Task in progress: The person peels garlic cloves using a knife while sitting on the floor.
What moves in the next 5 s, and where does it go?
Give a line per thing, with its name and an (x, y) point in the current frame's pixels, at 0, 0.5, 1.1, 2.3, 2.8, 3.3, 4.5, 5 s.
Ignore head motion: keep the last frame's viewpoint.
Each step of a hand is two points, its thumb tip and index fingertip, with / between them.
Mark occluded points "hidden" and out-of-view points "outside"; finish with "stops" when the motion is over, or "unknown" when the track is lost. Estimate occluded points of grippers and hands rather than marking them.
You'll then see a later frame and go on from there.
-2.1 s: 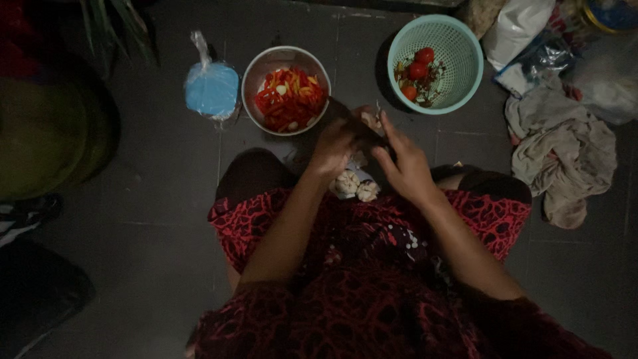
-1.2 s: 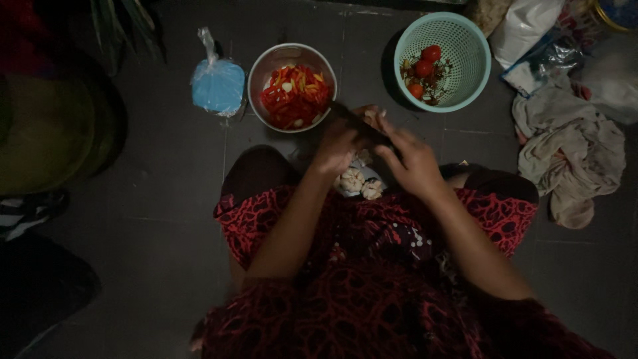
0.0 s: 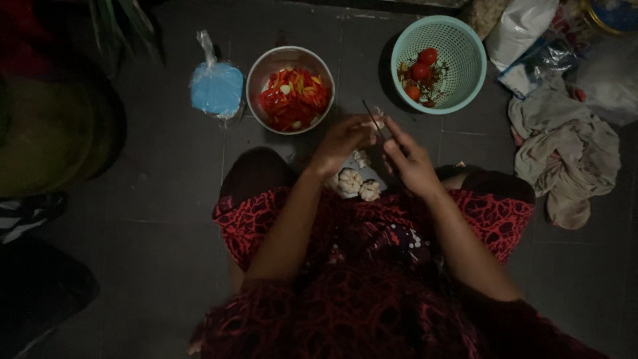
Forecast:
dark-bladed knife: (382, 135) (393, 131) (409, 116) (393, 128) (391, 132) (407, 130) (402, 122) (380, 133)
garlic clove: (376, 124) (380, 130) (378, 137) (379, 127) (372, 117) (365, 117) (378, 133) (365, 148)
left hand: (368, 126)/(377, 119) (375, 131)/(385, 124) (373, 136)/(382, 127) (377, 132)/(381, 116) (367, 121)/(372, 109) (368, 123)/(367, 112) (382, 141)/(382, 129) (369, 149)/(370, 132)
right hand: (388, 144)/(389, 121) (401, 132)/(386, 126) (413, 127)/(408, 114) (399, 131)/(392, 121) (394, 131)/(392, 118) (392, 135)/(397, 136) (402, 123)/(396, 122) (379, 140)/(371, 145)

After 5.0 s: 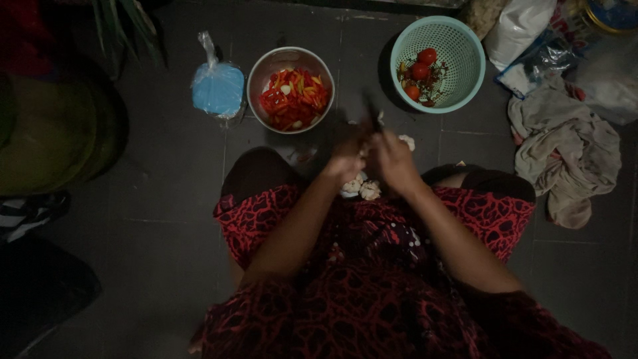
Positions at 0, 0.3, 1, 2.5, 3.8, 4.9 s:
dark-bladed knife: (379, 132) (393, 142) (381, 160) (396, 131) (394, 138) (372, 144)
garlic bulb: (352, 183) (352, 183) (354, 180) (368, 140) (367, 148) hidden
garlic bulb: (369, 189) (369, 189) (373, 189) (367, 166) stops
garlic clove: (365, 148) (343, 137) (283, 109) stops
left hand: (369, 148)/(370, 131) (321, 109)/(324, 106) (341, 185)/(339, 163) (363, 139)/(358, 126) (370, 129)/(382, 140) (366, 140)/(371, 135)
right hand: (379, 139)/(371, 144) (383, 146)/(385, 151) (381, 171)/(380, 171) (381, 147)/(385, 131) (378, 151)/(393, 119) (371, 158)/(373, 122)

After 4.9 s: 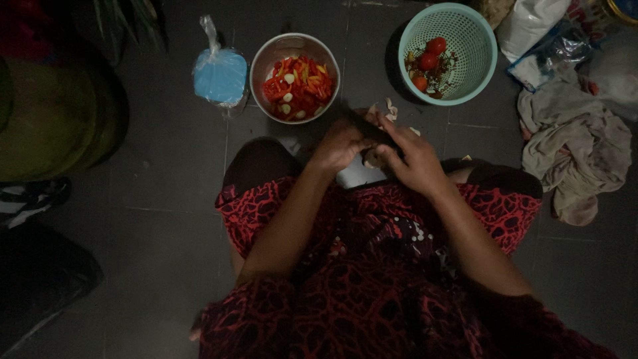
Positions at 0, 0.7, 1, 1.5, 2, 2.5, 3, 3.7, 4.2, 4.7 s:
dark-bladed knife: (380, 136) (385, 134) (378, 133) (392, 130) (376, 136) (375, 135) (400, 121) (406, 125) (393, 150) (397, 134)
garlic clove: (371, 118) (379, 118) (376, 118) (378, 123) (372, 116) (369, 117) (385, 124) (379, 127) (294, 98) (294, 98)
left hand: (373, 131)/(378, 126) (366, 119)/(376, 110) (364, 119)/(372, 112) (369, 124)/(381, 118) (366, 124)/(374, 111) (365, 119)/(371, 122) (377, 128)/(385, 125) (380, 134)/(378, 114) (339, 110)/(334, 100) (370, 124)/(377, 113)
right hand: (378, 151)/(382, 113) (385, 145)/(391, 111) (379, 146)/(394, 107) (392, 132)/(388, 113) (376, 149)/(389, 108) (374, 149)/(379, 116) (398, 124)/(399, 103) (410, 126)/(402, 112) (389, 141)/(389, 125) (396, 142)/(399, 117)

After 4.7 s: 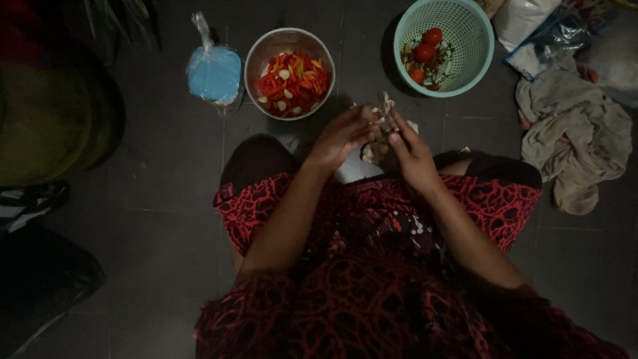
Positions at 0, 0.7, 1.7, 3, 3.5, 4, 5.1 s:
dark-bladed knife: (393, 128) (377, 134) (391, 129) (379, 123) (378, 126) (399, 117) (383, 118)
left hand: (365, 118)/(372, 107) (366, 119)/(373, 125) (371, 122)/(376, 114) (365, 116)/(368, 109) (368, 115)/(375, 104) (370, 119)/(378, 110) (376, 123)/(371, 110)
right hand: (392, 136)/(395, 111) (374, 146)/(384, 112) (386, 140)/(395, 110) (377, 134)/(381, 109) (382, 142)/(393, 109) (397, 121)/(397, 104) (390, 124)/(385, 107)

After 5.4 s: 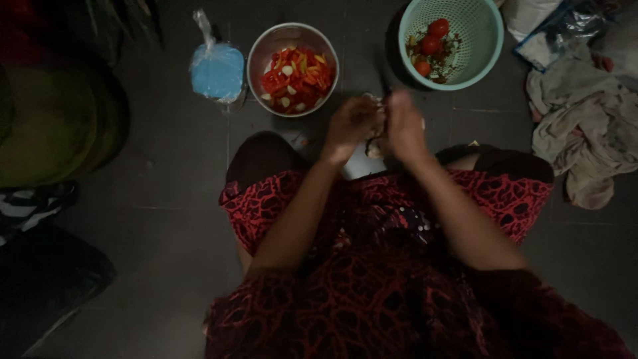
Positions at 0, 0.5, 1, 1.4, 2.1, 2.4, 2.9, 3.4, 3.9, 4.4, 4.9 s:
dark-bladed knife: (388, 108) (394, 107) (398, 116) (397, 105) (393, 103) (390, 105) (395, 115) (393, 107) (393, 107) (388, 107) (389, 117)
garlic bulb: hidden (368, 124) (368, 124) (376, 105) (381, 104) (379, 111) (379, 111) (376, 110) (374, 113) (371, 122) (365, 127)
garlic clove: (379, 110) (331, 89) (282, 69) stops
left hand: (378, 115)/(374, 104) (313, 79)/(329, 80) (353, 126)/(357, 110) (373, 109)/(376, 88) (382, 111)/(380, 86) (386, 115)/(388, 95) (382, 108)/(384, 95) (369, 95)/(377, 91) (382, 108)/(376, 100) (369, 97)/(377, 105) (359, 96)/(364, 93)
right hand: (393, 95)/(389, 108) (402, 96)/(388, 102) (395, 114)/(384, 135) (411, 112)/(387, 113) (402, 108)/(394, 90) (398, 107)/(390, 93) (405, 96)/(382, 123) (404, 95)/(382, 119) (383, 109)/(379, 106) (378, 109)/(371, 110) (385, 121)/(382, 131)

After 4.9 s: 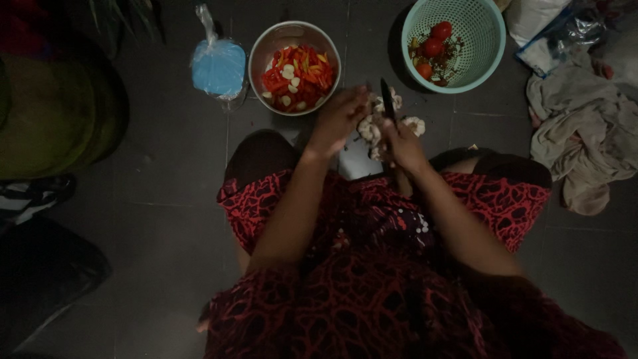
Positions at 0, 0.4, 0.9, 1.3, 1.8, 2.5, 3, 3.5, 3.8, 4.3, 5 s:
dark-bladed knife: (392, 120) (381, 114) (392, 113) (393, 112) (381, 119) (420, 100) (392, 116) (392, 111) (394, 110) (403, 121) (421, 117)
garlic clove: (367, 98) (373, 98) (382, 108) (382, 108) (373, 98) (381, 111) (372, 90) (373, 91) (376, 92) (381, 100) (384, 113)
left hand: (362, 98)/(368, 95) (360, 99)/(371, 90) (368, 98)/(379, 96) (377, 105)/(385, 100) (366, 102)/(378, 86) (372, 108)/(387, 97) (368, 98)/(376, 85) (372, 100)/(377, 90) (370, 100)/(378, 90) (369, 103)/(385, 99) (375, 117)/(386, 116)
right hand: (388, 123)/(384, 133) (383, 129)/(388, 91) (392, 117)/(390, 99) (391, 115)/(390, 94) (382, 131)/(386, 97) (419, 98)/(421, 84) (392, 125)/(392, 97) (390, 117)/(397, 91) (400, 113)/(390, 95) (413, 111)/(390, 105) (426, 100)/(423, 86)

